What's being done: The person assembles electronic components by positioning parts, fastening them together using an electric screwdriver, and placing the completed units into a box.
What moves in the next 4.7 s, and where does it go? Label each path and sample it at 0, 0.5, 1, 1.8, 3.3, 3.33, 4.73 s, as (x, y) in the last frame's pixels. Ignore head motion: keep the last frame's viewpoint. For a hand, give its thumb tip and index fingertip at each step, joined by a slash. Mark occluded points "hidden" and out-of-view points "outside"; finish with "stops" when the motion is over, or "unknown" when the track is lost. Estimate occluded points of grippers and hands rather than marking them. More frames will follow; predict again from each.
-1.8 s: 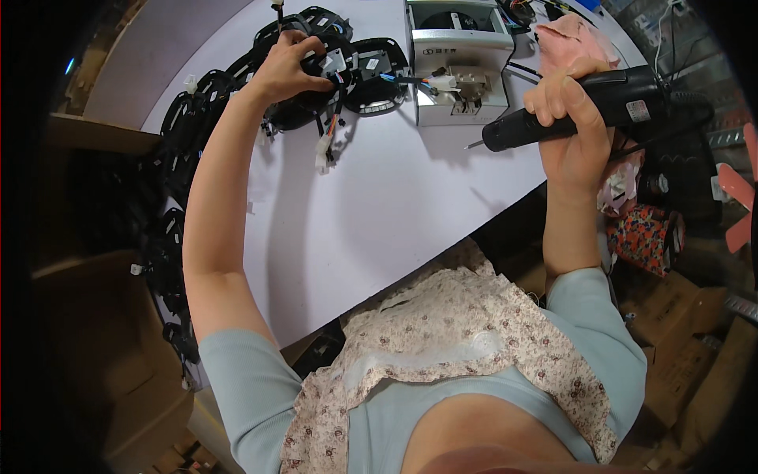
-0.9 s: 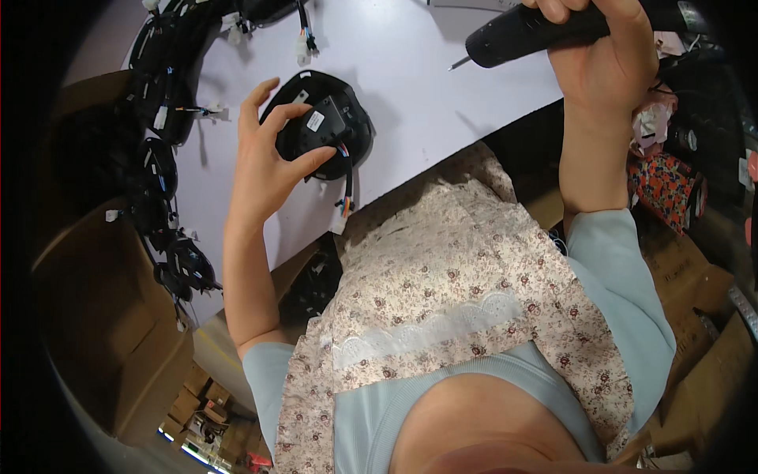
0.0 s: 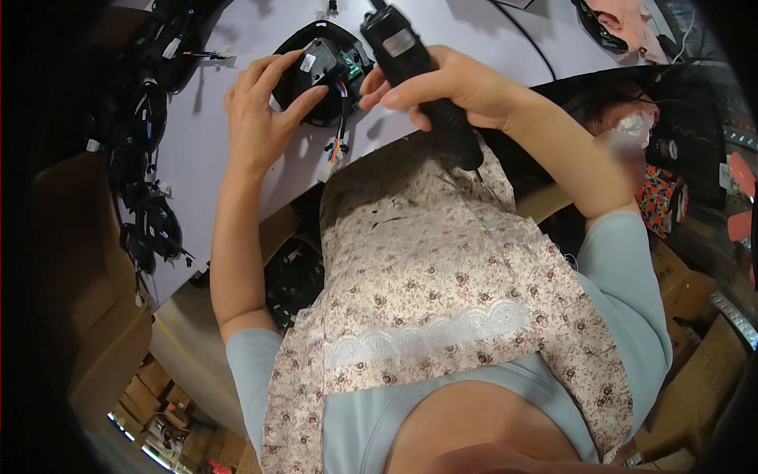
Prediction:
black electric screwdriver: (422, 85) (416, 97) (424, 88) (449, 75) outside outside outside
black housing with wired module: (322, 73) (317, 72) (337, 67) (340, 67) (349, 71) (348, 71) (367, 71)
left hand: (317, 92)/(299, 55) (318, 90)/(299, 55) (345, 90)/(328, 53) (362, 85)/(331, 52) (368, 87)/(342, 54) (368, 87)/(342, 54) (382, 91)/(359, 47)
right hand: (387, 104)/(371, 93) (389, 122)/(358, 102) (400, 119)/(364, 96) (424, 96)/(397, 87) outside outside unknown

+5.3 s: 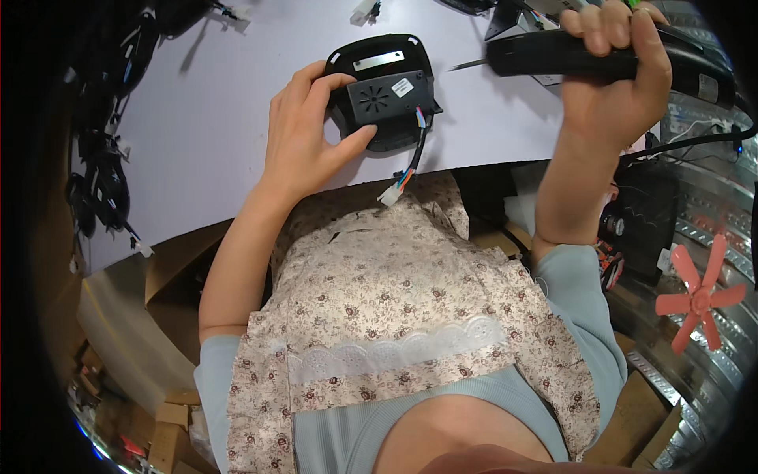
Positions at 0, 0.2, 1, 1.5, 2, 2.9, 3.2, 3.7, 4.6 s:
black electric screwdriver: (604, 56) (518, 35) (404, 21) (645, 88) (669, 125) (661, 128) (670, 141) (653, 103) (598, 70)
black housing with wired module: (381, 95) (381, 98) (391, 96) (233, 211) (232, 245) hidden hidden hidden hidden
black housing with wired module: outside outside outside outside outside (444, 23) (433, 56) (438, 61) (441, 64)
left hand: (360, 132)/(343, 81) (362, 132)/(344, 85) (380, 132)/(360, 87) (249, 238)/(214, 223) (235, 262)/(223, 258) (422, 37)/outside (411, 81)/(413, 31) (411, 90)/(423, 40) (424, 89)/(428, 40)
right hand: (647, 26)/(640, 12) outside (315, 57)/(334, 21) (684, 83)/(686, 76) (684, 116)/(693, 120) (686, 132)/(693, 123) (705, 154)/(710, 141) (673, 77)/(680, 77) (627, 27)/(620, 19)

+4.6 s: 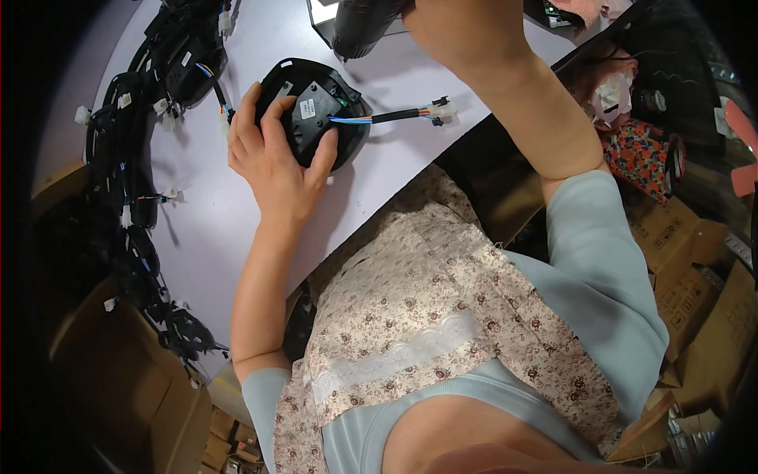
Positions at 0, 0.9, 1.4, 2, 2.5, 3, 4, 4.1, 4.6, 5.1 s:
black electric screwdriver: (370, 18) (361, 22) (350, 25) (318, 1) outside outside (233, 127) (233, 126) (208, 145) outside
black housing with wired module: (311, 115) (316, 114) (314, 114) (317, 111) (319, 109) (307, 129) (328, 115) (328, 115) (337, 126) (269, 330)
left hand: (328, 136)/(290, 99) (338, 121)/(291, 103) (339, 120)/(291, 105) (338, 117)/(291, 106) (335, 121)/(292, 105) (331, 176)/(272, 145) (329, 161)/(286, 136) (330, 160)/(288, 136) (331, 164)/(289, 137) (289, 341)/(272, 346)
right hand: outside outside outside (258, 56)/(252, 9) (223, 58)/(228, 10) outside (201, 166)/(187, 132) (203, 166)/(189, 134) (202, 200)/(185, 173) unknown

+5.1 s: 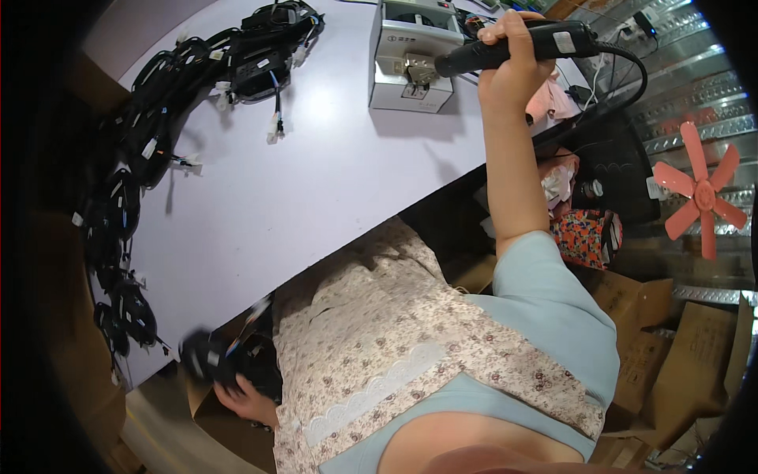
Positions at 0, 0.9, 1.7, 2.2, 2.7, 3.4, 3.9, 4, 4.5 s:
black electric screwdriver: (515, 50) (480, 42) (406, 100) (374, 104) (341, 93) (501, 60) (476, 38) (465, 47) (292, 126)
black housing with wired module: (261, 75) (256, 82) (307, 176) (308, 178) (308, 181) (309, 178) (318, 177) stops
left hand: (234, 377)/(214, 379) (248, 101)/(246, 77) (315, 205)/(304, 164) (320, 205)/(305, 166) (320, 203)/(306, 165) (311, 211)/(290, 170) (307, 216)/(278, 177) (309, 217)/(283, 179) (314, 212)/(288, 181)
right hand: (510, 20)/(520, 16) (450, 24)/(454, 23) (381, 68)/(391, 45) (335, 99)/(340, 79) (309, 120)/(311, 90) (507, 21)/(516, 18) (444, 27)/(444, 28) (453, 15)/(453, 8) (259, 132)/(270, 99)

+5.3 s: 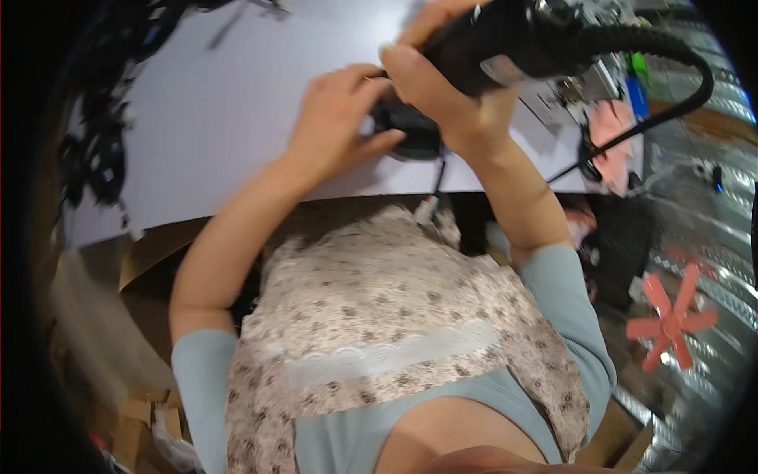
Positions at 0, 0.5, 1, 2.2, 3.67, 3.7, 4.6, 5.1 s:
black electric screwdriver: (486, 53) (600, 121) (584, 120) (634, 125) (552, 100) (551, 99) (637, 137) (643, 122)
black housing with wired module: (409, 118) (195, 270) hidden hidden hidden hidden hidden hidden
black housing with wired module: (105, 166) (105, 166) (105, 166) (422, 99) stops
left hand: (392, 135)/(394, 91) (216, 284)/(192, 286) (116, 203)/(88, 199) (390, 137)/(422, 90) (403, 125)/(419, 84) (403, 125)/(419, 84) (403, 124)/(418, 83) (399, 139)/(400, 70)
right hand: (395, 71)/(419, 43) (642, 122)/(645, 112) (618, 107)/(623, 97) (635, 94)/(648, 92) (548, 58)/(557, 51) (543, 56)/(553, 49) (666, 118)/(670, 123) (654, 102)/(655, 100)

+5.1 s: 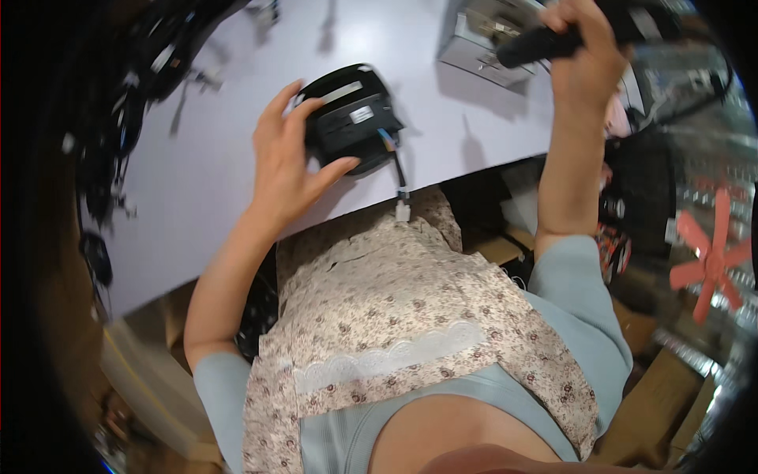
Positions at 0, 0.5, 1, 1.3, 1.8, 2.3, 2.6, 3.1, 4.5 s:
black electric screwdriver: (580, 36) (381, 42) (364, 50) (360, 60) (352, 59) (529, 72) (498, 80) (458, 87) (582, 52)
black housing with wired module: (348, 120) (352, 126) (353, 127) (353, 128) (352, 128) (268, 203) (233, 335) hidden hidden
black housing with wired module: (96, 257) (96, 257) (96, 257) (96, 257) (96, 257) (96, 257) (96, 257) (99, 266) (350, 117)
left hand: (348, 160)/(319, 100) (345, 155)/(318, 116) (348, 159)/(320, 122) (349, 158)/(321, 123) (348, 159)/(324, 122) (285, 238)/(243, 219) (249, 335)/(240, 348) (83, 276)/(76, 268) (328, 81)/(331, 64)
right hand: (580, 6)/(581, 4) (329, 34)/outside (297, 66)/(312, 33) (286, 93)/(302, 54) (280, 109)/(288, 76) (577, 54)/(574, 37) (516, 55)/(519, 36) (465, 56)/(467, 35) (590, 20)/(601, 22)

